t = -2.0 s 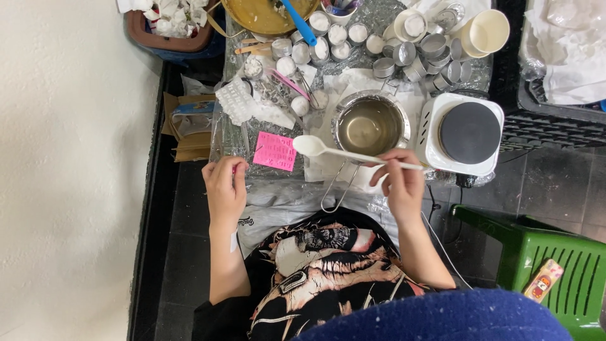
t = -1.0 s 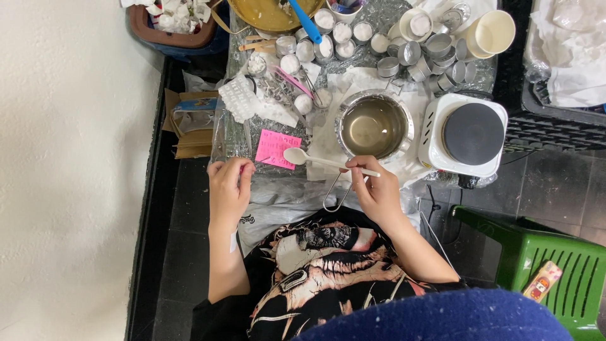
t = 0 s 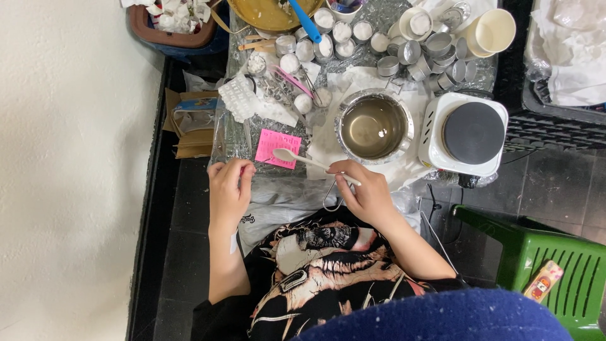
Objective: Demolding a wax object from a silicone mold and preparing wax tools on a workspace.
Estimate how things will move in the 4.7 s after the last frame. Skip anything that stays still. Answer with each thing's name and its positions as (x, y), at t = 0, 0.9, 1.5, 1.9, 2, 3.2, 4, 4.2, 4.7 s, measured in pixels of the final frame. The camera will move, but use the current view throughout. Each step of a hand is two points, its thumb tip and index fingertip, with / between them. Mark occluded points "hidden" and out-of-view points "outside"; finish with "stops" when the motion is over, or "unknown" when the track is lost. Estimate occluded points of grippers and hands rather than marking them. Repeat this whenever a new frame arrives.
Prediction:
white long-handled plastic spoon: (315, 164) (323, 159) (413, 149) (398, 151) (399, 152) (397, 151) (398, 150) (396, 150) (403, 147)
left hand: (251, 165)/(251, 169) (252, 166)/(251, 169) (254, 164)/(253, 168) (253, 164)/(252, 168) (254, 163)/(253, 167) (263, 171)/(260, 174) stops
right hand: (338, 176)/(334, 171) (349, 173)/(343, 168) (447, 162)/(439, 159) (427, 159)/(421, 157) (428, 160)/(422, 158) (425, 159)/(420, 157) (426, 158)/(419, 156) (424, 158)/(418, 156) (438, 159)/(430, 156)

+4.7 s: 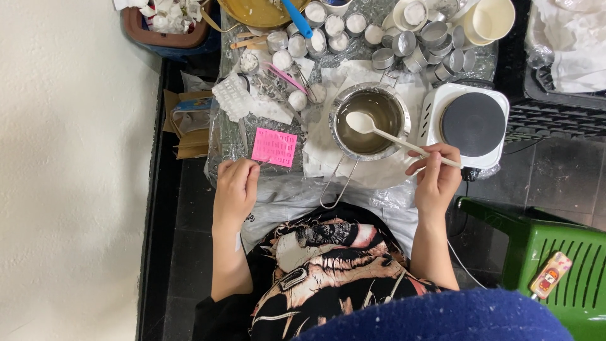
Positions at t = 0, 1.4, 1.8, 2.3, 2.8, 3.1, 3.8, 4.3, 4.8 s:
white long-handled plastic spoon: (400, 141) (319, 162) (319, 161) (325, 163) (329, 164) (330, 163) (329, 162) (336, 160) (398, 136)
thin metal pin: (266, 160) (258, 161) (260, 160) (266, 161) (275, 160) (279, 160) (282, 165) stops
left hand: (258, 166)/(255, 170) (247, 165)/(247, 169) (250, 165)/(249, 170) (257, 167)/(255, 170) (270, 165)/(266, 168) (273, 164)/(269, 166) (279, 173)/(275, 175) (272, 168)/(268, 170) (278, 170)/(274, 174)
right hand: (436, 152)/(428, 149) (344, 165)/(341, 162) (343, 166)/(340, 163) (351, 170)/(347, 165) (354, 174)/(347, 168) (354, 173)/(349, 167) (354, 171)/(349, 164) (361, 170)/(356, 164) (433, 155)/(426, 152)

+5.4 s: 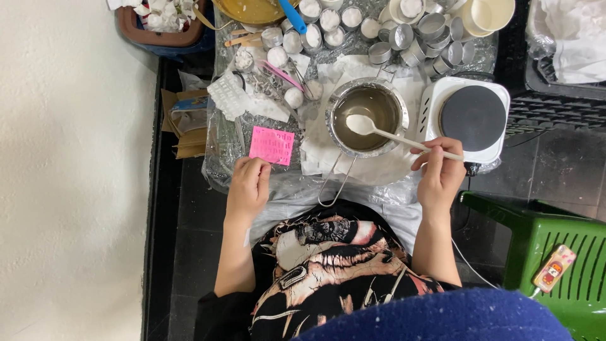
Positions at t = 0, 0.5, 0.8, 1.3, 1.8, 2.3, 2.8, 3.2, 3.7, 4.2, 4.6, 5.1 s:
white long-handled plastic spoon: (401, 139) (396, 137) (350, 150) (330, 159) (329, 160) (330, 160) (335, 153) (370, 142) (390, 141) (399, 138) (379, 146) (337, 155)
right hand: (438, 145)/(430, 144) (444, 144)/(434, 143) (389, 152)/(384, 149) (358, 163)/(355, 160) (355, 164)/(352, 161) (356, 165)/(353, 161) (362, 161)/(358, 157) (404, 153)/(398, 150) (423, 146)/(418, 145) (442, 148)/(432, 146) (423, 152)/(415, 150) (368, 159)/(362, 155)

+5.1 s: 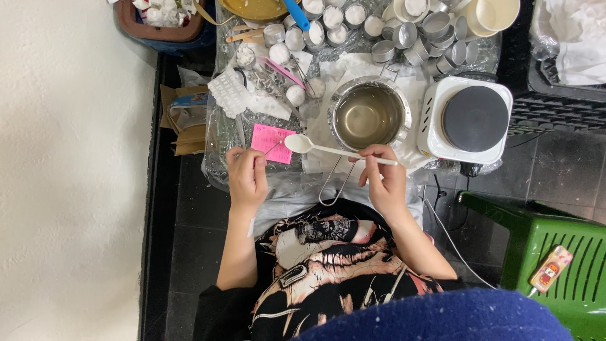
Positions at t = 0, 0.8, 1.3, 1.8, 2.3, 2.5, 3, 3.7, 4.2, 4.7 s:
white long-handled plastic spoon: (339, 152) (334, 148) (327, 144) (356, 142) (404, 137) (397, 141) (396, 136) (331, 145) (325, 149) (313, 148)
thin metal pin: (273, 148) (274, 146) (274, 146) (277, 142) (267, 139) (269, 140) (266, 140) (265, 143) (262, 143) (256, 143)
left hand: (261, 155)/(263, 163) (265, 153)/(266, 161) (264, 152)/(265, 159) (267, 150)/(269, 156) (256, 148)/(260, 152) (258, 148)/(261, 153) (255, 149)/(259, 153) (251, 152)/(256, 157) (249, 152)/(254, 157) (243, 152)/(248, 155)
right hand: (370, 156)/(364, 152) (360, 155)/(357, 151) (352, 154)/(351, 149) (389, 150)/(385, 146) (443, 147)/(435, 144) (433, 145)/(425, 144) (444, 144)/(434, 144) (359, 150)/(355, 148) (351, 153)/(348, 151) (337, 153)/(338, 150)

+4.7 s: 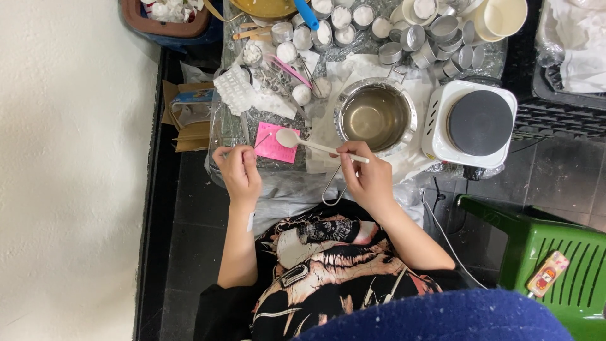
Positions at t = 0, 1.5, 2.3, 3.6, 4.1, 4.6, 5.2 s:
white long-handled plastic spoon: (320, 147) (322, 146) (322, 147) (324, 149) (324, 150) (314, 142) (305, 138)
thin metal pin: (262, 141) (272, 112) (272, 102) hidden hidden hidden hidden
left hand: (250, 150)/(254, 153) (261, 119)/(263, 123) (262, 110)/(265, 113) (253, 106)/(258, 116) (235, 130)/(243, 141) (232, 138)/(239, 147) (235, 138)/(242, 147)
right hand: (344, 153)/(345, 149) (344, 152)/(344, 149) (345, 152)/(345, 149) (347, 155)/(346, 150) (346, 156)/(345, 152) (335, 146)/(336, 143) (322, 144)/(325, 140)

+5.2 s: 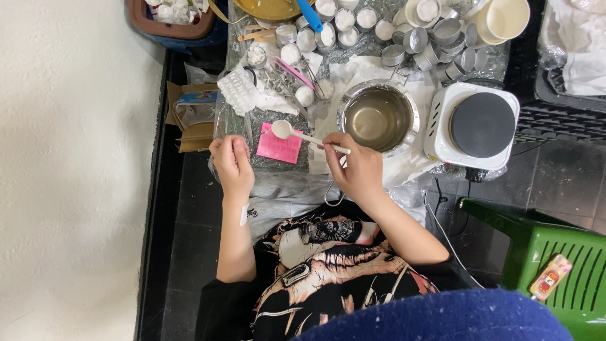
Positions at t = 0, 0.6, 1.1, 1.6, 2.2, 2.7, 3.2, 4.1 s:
white long-handled plastic spoon: (310, 139) (312, 141) (378, 144) (406, 145) (392, 143) (334, 140) (317, 141) (304, 135)
right hand: (327, 145)/(330, 141) (329, 147)/(332, 144) (419, 148)/(409, 148) (444, 149)/(435, 148) (438, 145)/(427, 145) (363, 140)/(359, 138) (341, 141)/(340, 138) (322, 138)/(324, 137)

